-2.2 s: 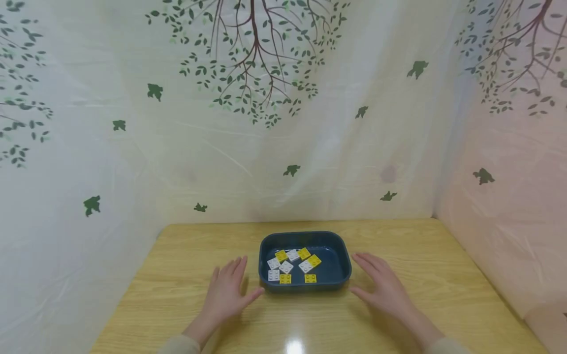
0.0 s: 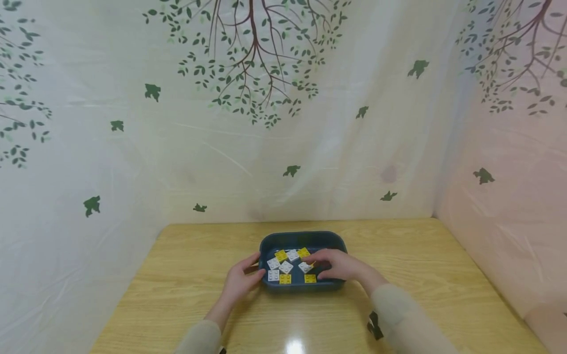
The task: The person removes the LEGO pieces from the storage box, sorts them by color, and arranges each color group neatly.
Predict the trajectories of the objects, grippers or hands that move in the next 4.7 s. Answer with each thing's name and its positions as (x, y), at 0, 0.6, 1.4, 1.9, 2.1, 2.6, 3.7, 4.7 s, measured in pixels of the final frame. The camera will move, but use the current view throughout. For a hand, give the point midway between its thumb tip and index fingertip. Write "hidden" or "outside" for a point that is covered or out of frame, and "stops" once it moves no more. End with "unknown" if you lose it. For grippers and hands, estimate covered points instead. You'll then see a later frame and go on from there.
right hand: (311, 269) (311, 272) (311, 276) (310, 277) (310, 277) (310, 280) (307, 281) (305, 281)

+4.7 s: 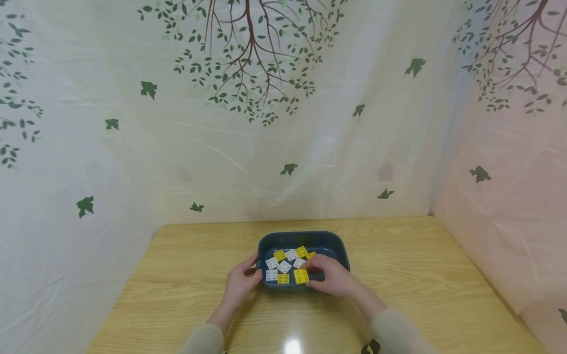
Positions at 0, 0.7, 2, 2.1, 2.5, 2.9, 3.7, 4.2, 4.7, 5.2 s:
yellow square LEGO piece: (301, 276) (302, 278) (287, 303) (287, 304) (283, 309) stops
right hand: (304, 277) (305, 279) (290, 303) (290, 304) (288, 309) (285, 309) (284, 309) (285, 311) (288, 307) (297, 298)

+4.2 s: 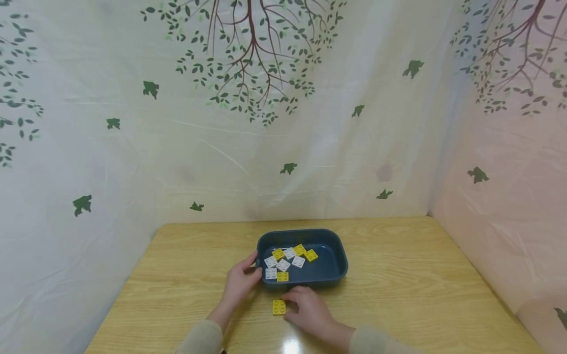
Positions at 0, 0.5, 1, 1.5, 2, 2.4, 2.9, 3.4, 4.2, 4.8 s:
right hand: (283, 308) (286, 304) (295, 295) (297, 272) (291, 259) (290, 261) (287, 269) (287, 276) (283, 274) (282, 273)

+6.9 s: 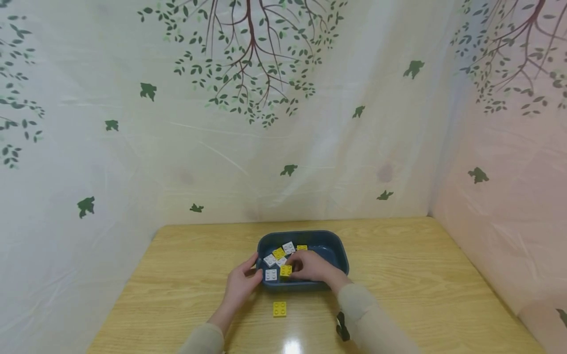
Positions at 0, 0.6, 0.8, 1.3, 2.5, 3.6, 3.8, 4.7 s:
yellow square LEGO piece: (286, 270) (293, 270) (296, 275) (301, 285) (300, 309) stops
right hand: (288, 271) (295, 270) (298, 274) (303, 286) (301, 309) stops

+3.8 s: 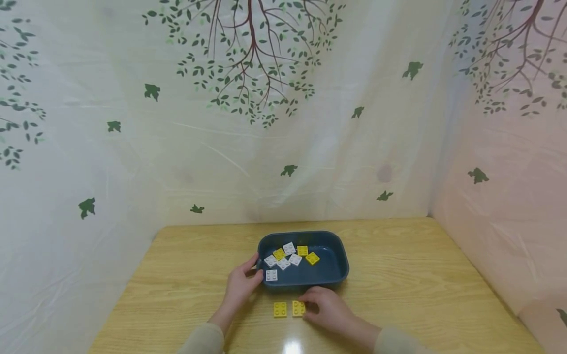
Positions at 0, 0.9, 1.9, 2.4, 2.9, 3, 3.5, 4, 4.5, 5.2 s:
right hand: (302, 307) (301, 306) (304, 302) (304, 273) (303, 256) (303, 254) (304, 252) (307, 255) stops

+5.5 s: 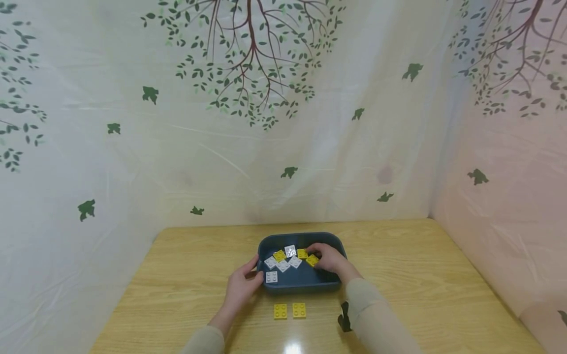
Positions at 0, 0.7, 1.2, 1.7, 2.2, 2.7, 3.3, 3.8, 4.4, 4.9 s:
yellow square LEGO piece: (313, 261) (312, 262) (312, 263) (310, 265) (310, 266) (309, 267) (307, 268) (313, 275) (328, 289) (326, 303)
right hand: (312, 260) (312, 261) (312, 263) (312, 265) (312, 267) (311, 268) (308, 268) (314, 275) (328, 290) (326, 303)

